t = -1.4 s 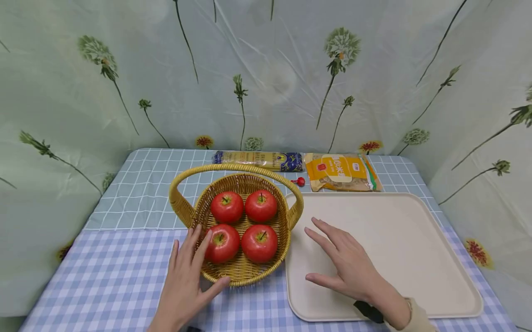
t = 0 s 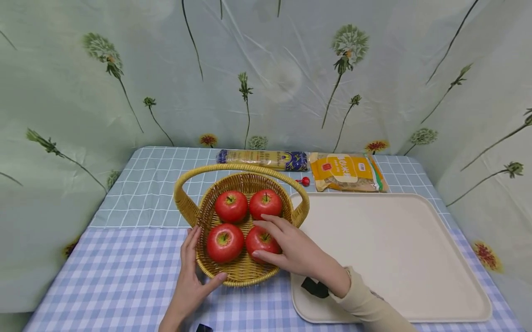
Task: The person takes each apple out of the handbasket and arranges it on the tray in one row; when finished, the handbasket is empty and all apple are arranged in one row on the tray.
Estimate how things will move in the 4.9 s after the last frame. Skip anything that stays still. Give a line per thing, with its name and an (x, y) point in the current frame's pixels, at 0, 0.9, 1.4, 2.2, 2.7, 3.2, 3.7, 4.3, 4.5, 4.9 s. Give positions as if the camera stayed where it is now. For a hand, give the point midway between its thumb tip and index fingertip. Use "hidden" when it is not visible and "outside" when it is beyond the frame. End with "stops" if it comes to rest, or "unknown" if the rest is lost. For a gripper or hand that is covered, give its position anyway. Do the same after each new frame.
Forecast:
red apple: (263, 243) (263, 243) (261, 242) (258, 242) (260, 239) (267, 240) (279, 246) (300, 250) (309, 250) (320, 244)
right hand: (250, 241) (249, 240) (250, 243) (246, 243) (249, 238) (256, 239) (271, 247) (296, 252) (306, 248) (318, 242)

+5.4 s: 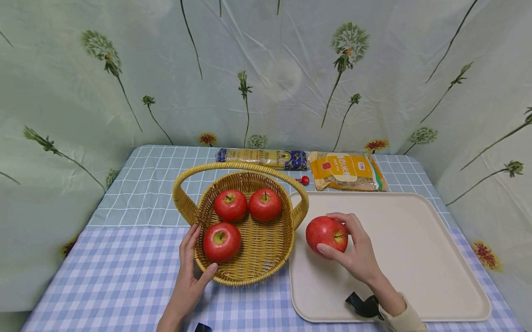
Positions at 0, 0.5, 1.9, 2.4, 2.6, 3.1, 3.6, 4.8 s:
right hand: (322, 232) (318, 232) (313, 228) (312, 227) (313, 227) (314, 226) (320, 223) (266, 238)

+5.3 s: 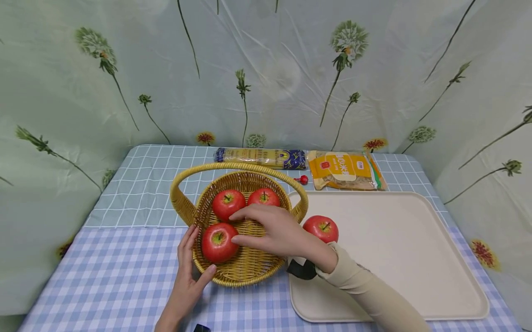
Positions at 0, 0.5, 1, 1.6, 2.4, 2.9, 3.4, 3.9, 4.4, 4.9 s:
red apple: (220, 243) (220, 243) (220, 243) (220, 244) (222, 245) (224, 245) (230, 243) (235, 239) (240, 235) (245, 237)
right hand: (229, 232) (212, 235) (209, 241) (211, 243) (214, 246) (216, 245) (220, 243) (224, 237) (230, 231) (239, 234)

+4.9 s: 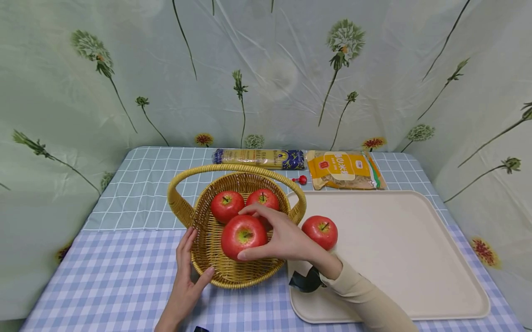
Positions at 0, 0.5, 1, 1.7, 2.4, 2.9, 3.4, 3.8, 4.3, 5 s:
red apple: (244, 238) (255, 245) (271, 253) (316, 240) (356, 221) (361, 222) (358, 228) (357, 231) stops
right hand: (237, 235) (249, 242) (269, 250) (316, 237) (360, 216) (365, 215) (361, 220) (358, 223) stops

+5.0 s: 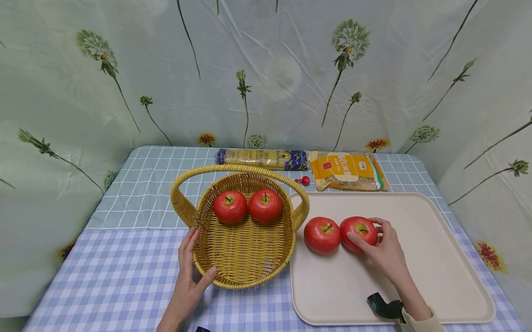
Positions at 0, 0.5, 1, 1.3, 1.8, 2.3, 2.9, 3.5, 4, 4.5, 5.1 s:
right hand: (361, 228) (361, 227) (361, 225) (363, 223) (355, 223) (327, 230) (279, 238) (241, 219) (242, 200) (249, 198) (255, 203)

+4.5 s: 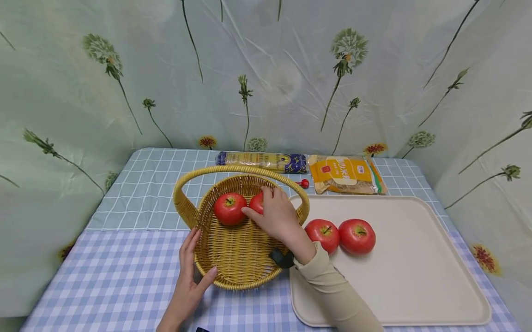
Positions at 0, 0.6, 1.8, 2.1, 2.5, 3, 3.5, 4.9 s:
red apple: (264, 207) (263, 211) (261, 219) (261, 219) (260, 221) (258, 225) (255, 224) (256, 232)
right hand: (250, 199) (255, 204) (252, 215) (251, 216) (248, 219) (247, 222) (244, 221) (247, 234)

